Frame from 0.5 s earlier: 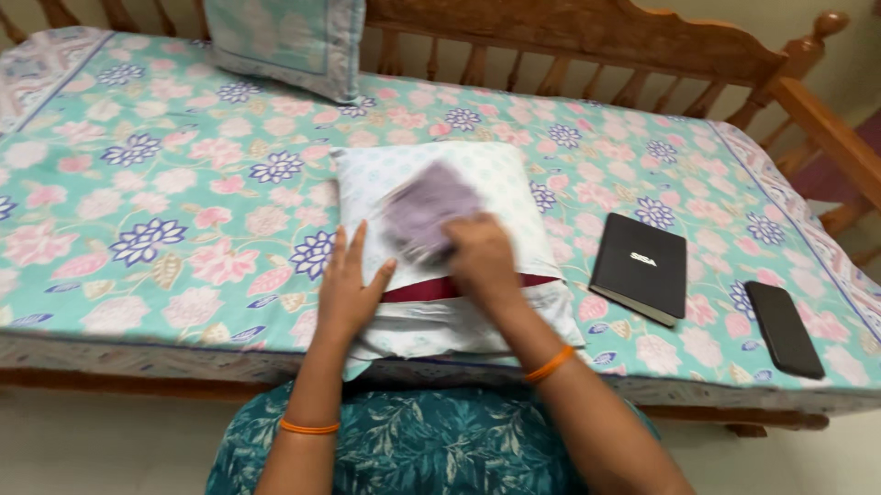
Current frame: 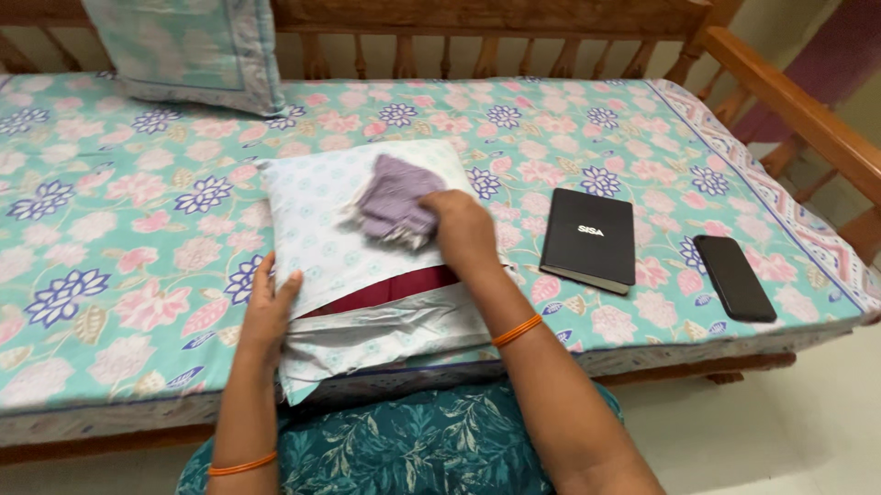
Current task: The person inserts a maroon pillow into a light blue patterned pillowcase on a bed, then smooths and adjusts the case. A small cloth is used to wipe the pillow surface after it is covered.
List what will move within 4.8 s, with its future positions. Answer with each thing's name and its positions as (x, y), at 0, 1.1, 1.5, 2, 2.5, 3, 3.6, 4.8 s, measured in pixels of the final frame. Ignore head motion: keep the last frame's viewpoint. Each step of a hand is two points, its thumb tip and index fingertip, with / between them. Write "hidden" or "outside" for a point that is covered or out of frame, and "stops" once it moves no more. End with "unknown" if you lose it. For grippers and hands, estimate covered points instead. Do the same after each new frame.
pillow in light blue floral pillowcase: (379, 254) (381, 227) (393, 243) (399, 249) (400, 263) (409, 258) stops
small purple and white cloth: (396, 201) (471, 223) (594, 107) (466, 180) (420, 186) (406, 148) (472, 179) (452, 187)
left hand: (297, 273)/(280, 253) (414, 258)/(428, 209) (496, 270)/(495, 257) (341, 210)/(303, 218) (382, 209)/(352, 179) (380, 235)/(353, 202) (369, 246)/(349, 213) (368, 245)/(345, 213)
right hand: (438, 214)/(423, 202) (494, 182)/(478, 179) (554, 161)/(562, 143) (471, 217)/(472, 180) (462, 225)/(436, 188) (426, 169)/(425, 145) (492, 204)/(483, 177) (447, 249)/(449, 191)

